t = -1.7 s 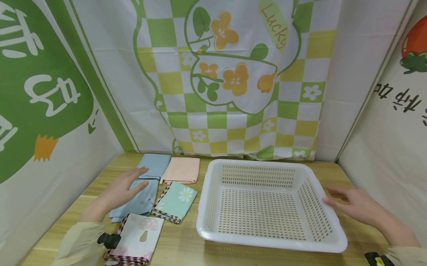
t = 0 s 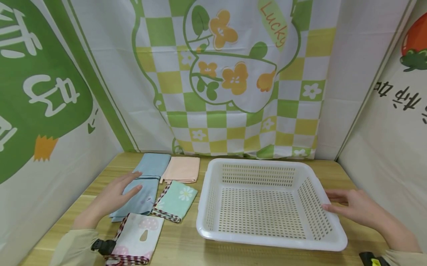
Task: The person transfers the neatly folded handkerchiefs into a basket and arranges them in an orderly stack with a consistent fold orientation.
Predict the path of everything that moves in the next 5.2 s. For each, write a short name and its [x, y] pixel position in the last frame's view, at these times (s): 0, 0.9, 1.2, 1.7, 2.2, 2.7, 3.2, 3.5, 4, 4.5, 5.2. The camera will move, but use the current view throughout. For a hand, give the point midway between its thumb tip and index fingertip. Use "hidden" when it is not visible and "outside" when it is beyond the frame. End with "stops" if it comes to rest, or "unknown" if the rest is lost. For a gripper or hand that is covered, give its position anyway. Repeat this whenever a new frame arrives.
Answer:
left hand: [139, 179] [135, 182] [133, 185] [128, 190] [128, 195] [127, 203] [126, 210] [126, 213] [128, 215] [128, 217] [128, 219]

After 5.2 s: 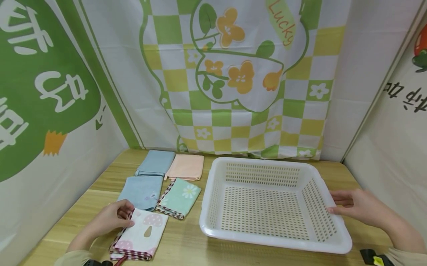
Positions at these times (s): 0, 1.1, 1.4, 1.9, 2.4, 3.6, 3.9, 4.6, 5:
left hand: [133, 215] [131, 216] [131, 216] [131, 214] [131, 213] [131, 211] [131, 210] [133, 206] [134, 205]

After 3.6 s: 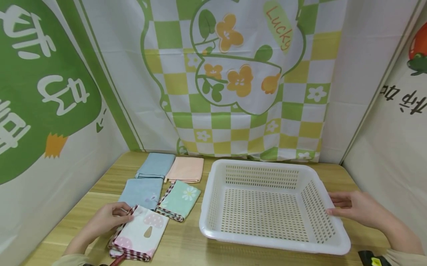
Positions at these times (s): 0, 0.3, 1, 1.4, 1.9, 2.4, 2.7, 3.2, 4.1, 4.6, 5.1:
white handkerchief with pink mushroom print and checkered trim: [141, 233] [141, 232] [142, 231] [142, 230] [144, 226] [147, 221] [148, 219] [149, 215] [157, 205] [160, 200] [163, 194]
left hand: [131, 213] [131, 212] [133, 208] [134, 207] [134, 204] [136, 202] [136, 199] [137, 196] [144, 189] [147, 185] [148, 179]

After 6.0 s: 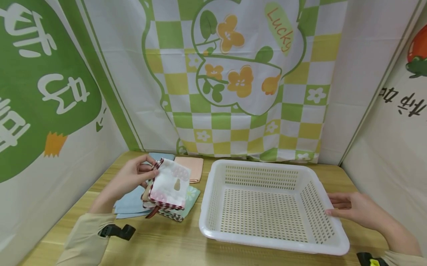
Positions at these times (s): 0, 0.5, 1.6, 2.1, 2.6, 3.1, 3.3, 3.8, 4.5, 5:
white handkerchief with pink mushroom print and checkered trim: [169, 185] [173, 180] [193, 170] [203, 168] [213, 167] [222, 166] [227, 165] [235, 165] [245, 168] [250, 170]
left hand: [155, 169] [158, 164] [178, 153] [188, 152] [198, 151] [208, 150] [212, 149] [220, 149] [230, 151] [235, 154]

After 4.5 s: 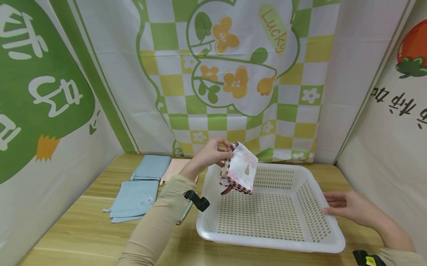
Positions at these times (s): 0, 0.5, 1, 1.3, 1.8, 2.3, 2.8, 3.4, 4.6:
white handkerchief with pink mushroom print and checkered trim: [242, 168] [247, 171] [251, 175] [253, 177] [256, 182] [257, 190] [261, 195] [259, 200] [258, 202]
left hand: [227, 152] [232, 154] [236, 158] [238, 161] [241, 166] [244, 173] [248, 178] [247, 183] [245, 183]

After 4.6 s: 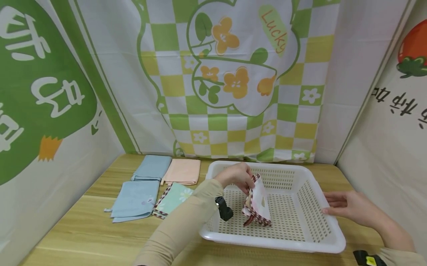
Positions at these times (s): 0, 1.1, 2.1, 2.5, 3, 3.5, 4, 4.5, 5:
left hand: [246, 183] [241, 187] [235, 187] [234, 183] [230, 176] [224, 173] [218, 169] [210, 169] [203, 169]

